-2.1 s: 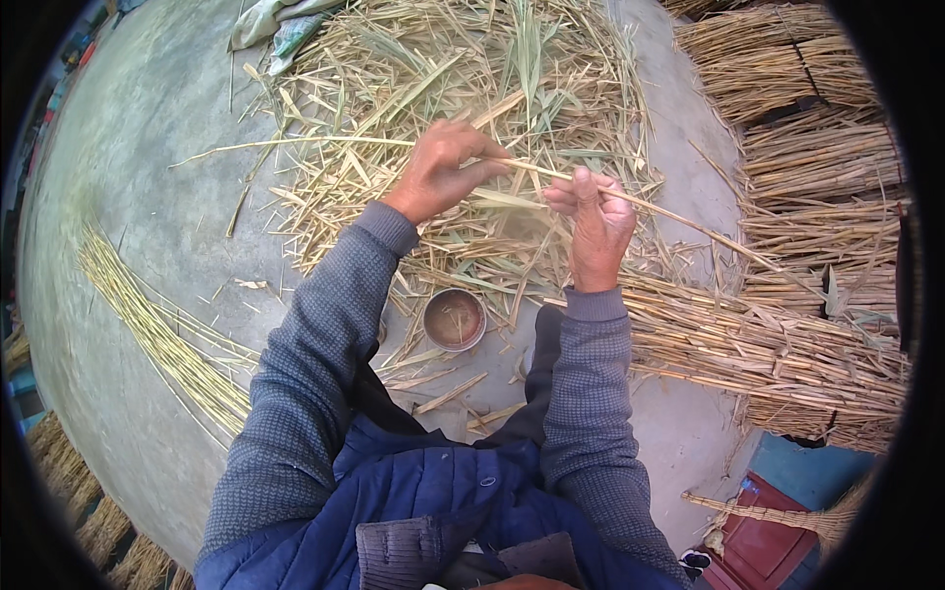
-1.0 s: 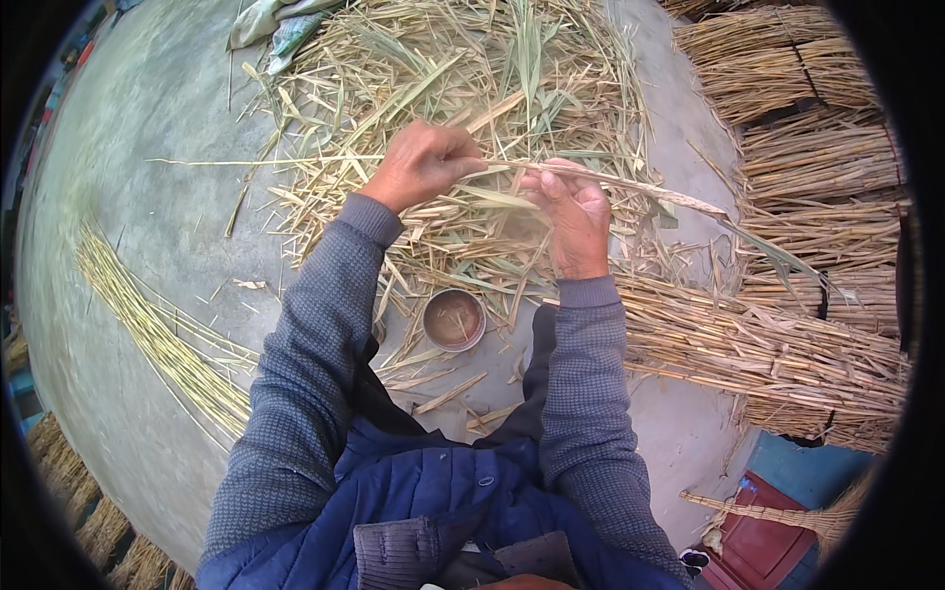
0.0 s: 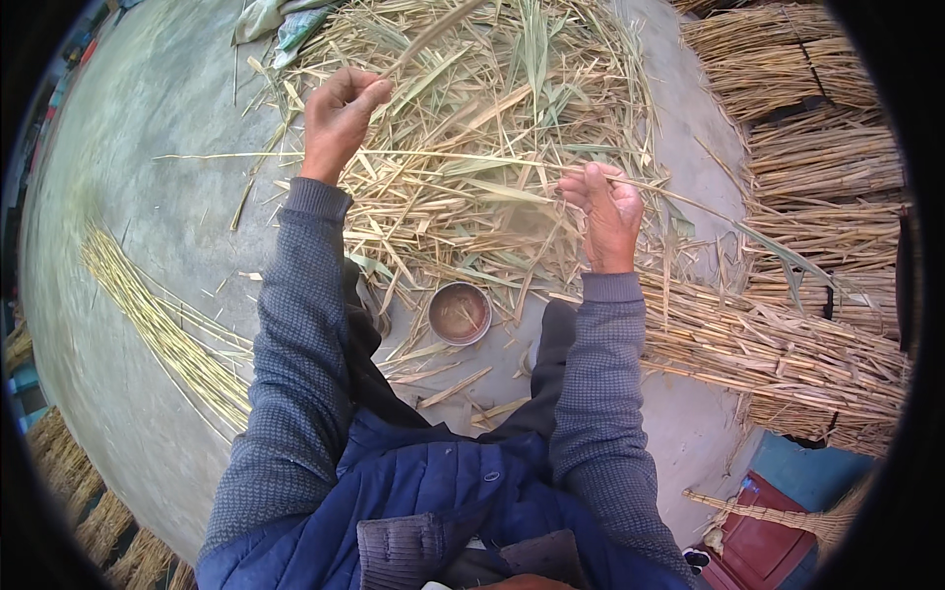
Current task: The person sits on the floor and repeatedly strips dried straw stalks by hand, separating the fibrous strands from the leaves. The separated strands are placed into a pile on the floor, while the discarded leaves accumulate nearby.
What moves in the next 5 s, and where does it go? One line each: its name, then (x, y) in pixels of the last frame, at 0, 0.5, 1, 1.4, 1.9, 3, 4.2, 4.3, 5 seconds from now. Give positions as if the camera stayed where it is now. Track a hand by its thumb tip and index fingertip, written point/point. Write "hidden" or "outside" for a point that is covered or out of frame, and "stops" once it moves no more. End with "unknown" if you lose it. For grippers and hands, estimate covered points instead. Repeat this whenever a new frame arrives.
thin straw stalk: (509, 161) (507, 146) (498, 165) (506, 167) (509, 170) (495, 160) (481, 156) (485, 162) (483, 168)
left hand: (385, 89)/(376, 83) (443, 152)/(428, 147) (508, 172)/(498, 168) (468, 120)/(461, 121) (508, 164)/(501, 149) (512, 167)/(505, 156) (451, 162)/(438, 153) (499, 176)/(489, 163) (408, 116)/(387, 109)
right hand: (592, 165)/(586, 164) (596, 160)/(583, 161) (577, 164)/(569, 166) (581, 173)/(574, 174) (556, 162)/(548, 164) (571, 165)/(566, 162) (601, 164)/(587, 170) (581, 164)/(568, 166) (583, 171)/(569, 172)

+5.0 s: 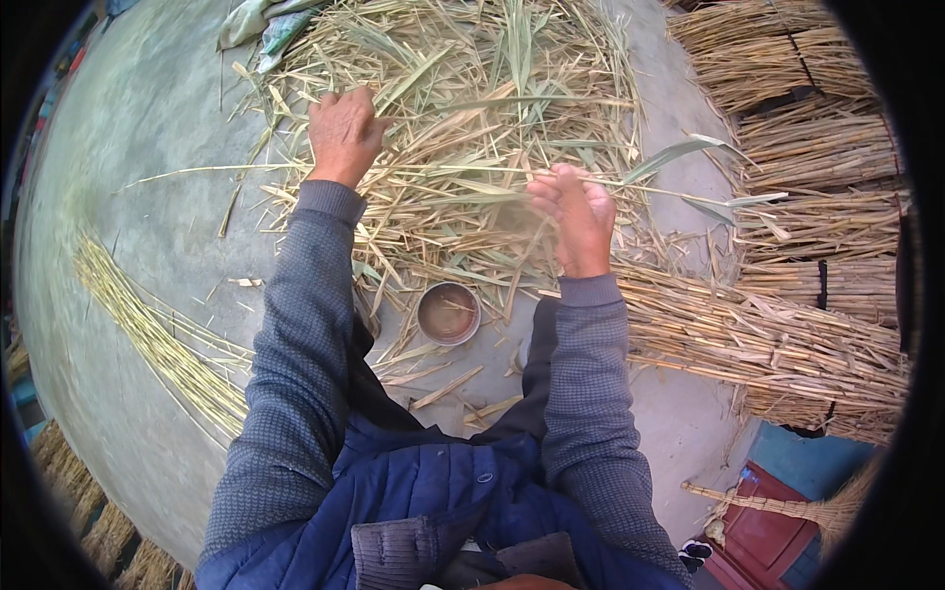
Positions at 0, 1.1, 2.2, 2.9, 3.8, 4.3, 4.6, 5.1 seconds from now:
thin straw stalk: (465, 167) (484, 178) (248, 227) hidden hidden hidden hidden hidden
left hand: (388, 116)/(367, 110) (477, 185)/(468, 177) (370, 217)/(352, 209) (251, 442)/(242, 429) (396, 257)/(397, 240) (418, 266)/(418, 246) (430, 267)/(429, 247) (438, 268)/(435, 250)
right hand: (566, 166)/(553, 168) (532, 176)/(549, 171) (555, 191)/(560, 176) (487, 308)/(493, 299) (439, 273)/(437, 268) (691, 266)/(694, 259) (733, 314)/(733, 322) (735, 304)/(731, 317)

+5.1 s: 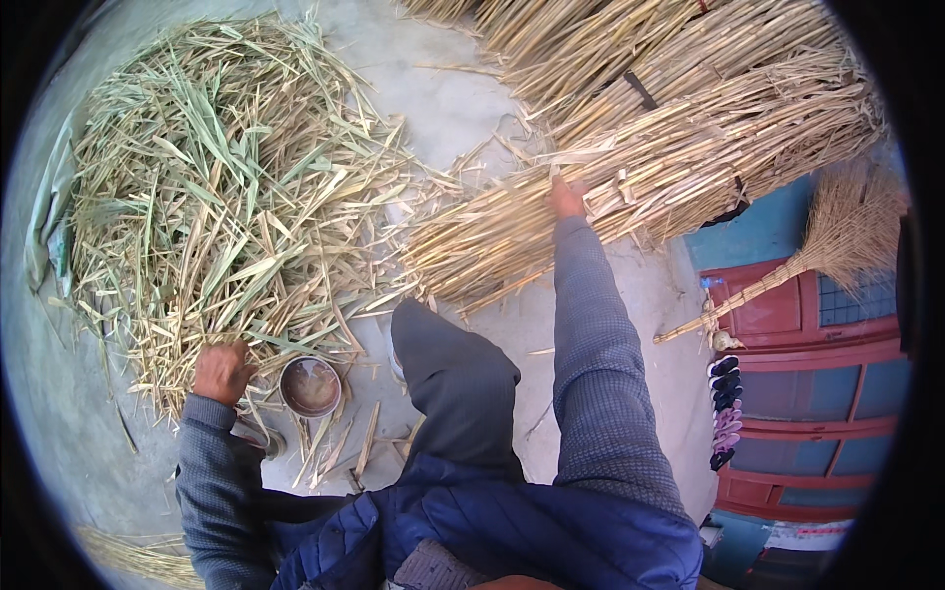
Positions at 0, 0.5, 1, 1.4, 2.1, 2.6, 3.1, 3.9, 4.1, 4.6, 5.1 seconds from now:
long curved straw stalk: hidden (645, 158) (586, 122) (424, 156) (352, 207) (338, 227) (306, 232) (338, 200) (329, 201) (309, 217) (269, 162)
left hand: (254, 370)/(239, 358) (249, 365)/(235, 353) (244, 356)/(228, 347) (231, 313)/(212, 294) (231, 309)/(230, 299) (153, 295)/(154, 294) (141, 310)/(133, 309) (204, 314)/(189, 304) (223, 300)/(210, 293) (211, 309)/(199, 308) (165, 279)/(157, 286)
right hand: (554, 176)/(561, 189) (525, 172)/(521, 175) (459, 159)/(456, 157) (320, 203)/(320, 201) (279, 245)/(284, 238) (267, 262)/(269, 254) (262, 253)/(266, 249) (263, 240)/(268, 236) (254, 242)/(257, 244) (255, 252)/(254, 247) (263, 259)/(262, 271)

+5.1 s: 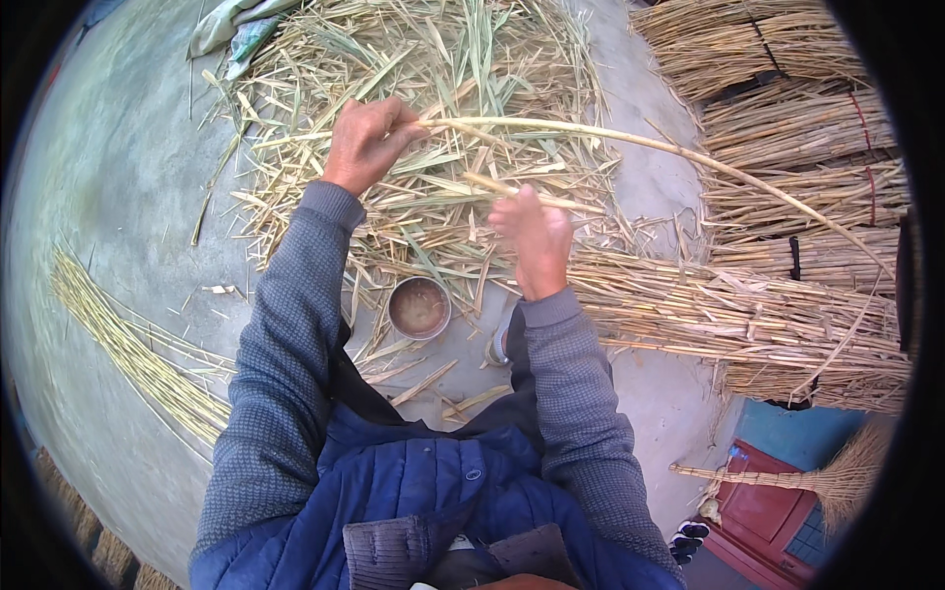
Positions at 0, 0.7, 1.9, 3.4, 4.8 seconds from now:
long curved straw stalk: (591, 130) (561, 171) (577, 180) (528, 160) (521, 170)
left hand: (426, 133)/(410, 131) (386, 170)/(375, 164) (438, 179)/(436, 162) (388, 171)/(383, 160) (428, 178)/(426, 168)
right hand: (526, 188)/(510, 194) (579, 184)/(593, 165) (492, 167)/(484, 163) (531, 146)/(525, 156) (489, 161)/(485, 159)

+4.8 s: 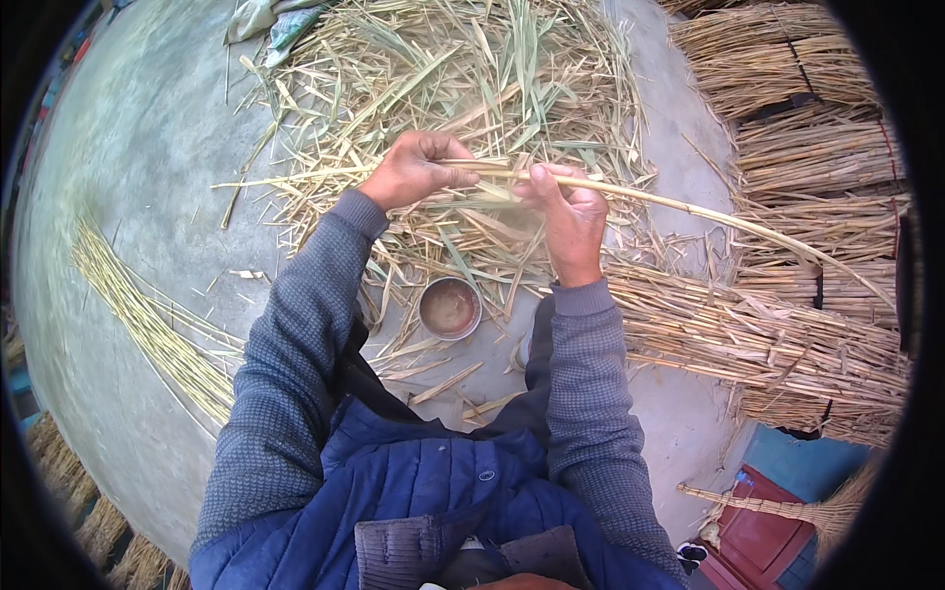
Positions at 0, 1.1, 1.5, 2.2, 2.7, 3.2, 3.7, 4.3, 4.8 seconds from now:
long curved straw stalk: (569, 181) (560, 171) (544, 175) (559, 174) (560, 186) (544, 172) (547, 172) (536, 172) (529, 164)
left hand: (474, 182)/(473, 171) (447, 172)/(439, 164) (503, 185)/(497, 174) (480, 170)/(476, 168) (409, 107)/(401, 106) (477, 172)/(468, 164) (512, 180)/(504, 166) (493, 157)/(484, 139) (469, 171)/(460, 160)
right hand: (538, 170)/(533, 167) (573, 166)/(569, 160) (554, 175)/(549, 162) (594, 179)/(589, 172) (601, 183)/(598, 177) (590, 170)/(585, 167) (591, 169)/(585, 168) (586, 174)/(586, 170) (604, 173)/(599, 169)

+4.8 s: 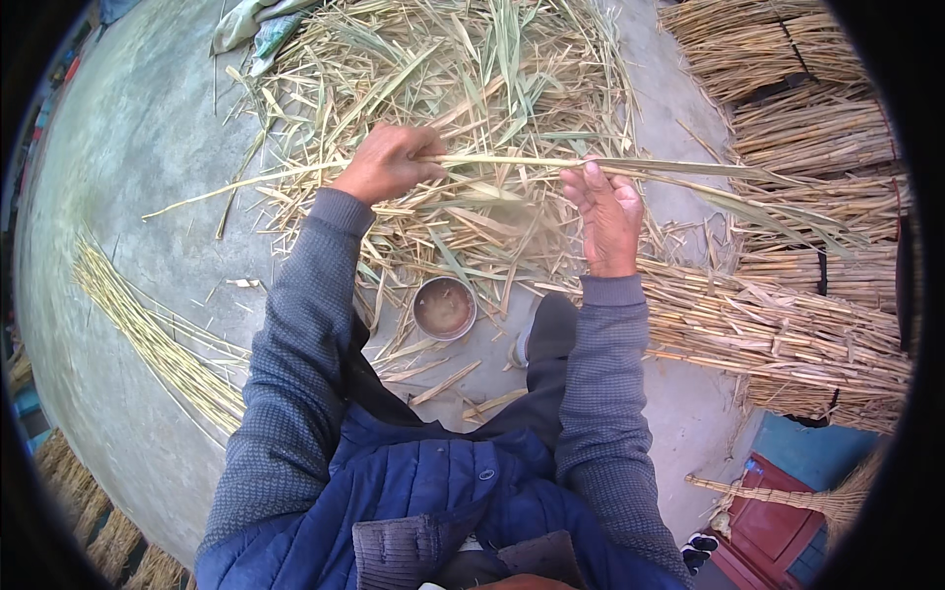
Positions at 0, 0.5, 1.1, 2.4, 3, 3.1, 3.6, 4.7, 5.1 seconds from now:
long curved straw stalk: (509, 159) (506, 169) (509, 166) (500, 169) (493, 150) (485, 147) (470, 157) (446, 158) (440, 159)
left hand: (448, 171)/(438, 160) (467, 129)/(462, 126) (493, 163)/(488, 137) (420, 97)/(415, 98) (474, 157)/(466, 149) (454, 153)/(444, 146) (489, 170)/(481, 156) (456, 172)/(441, 167) (477, 149)/(471, 147)
right hand: (588, 164)/(583, 160) (573, 173)/(569, 161) (547, 169)/(540, 170) (590, 176)/(586, 172) (574, 162)/(565, 159) (591, 164)/(581, 163) (577, 170)/(570, 163) (586, 170)/(579, 166) (567, 171)/(561, 166)

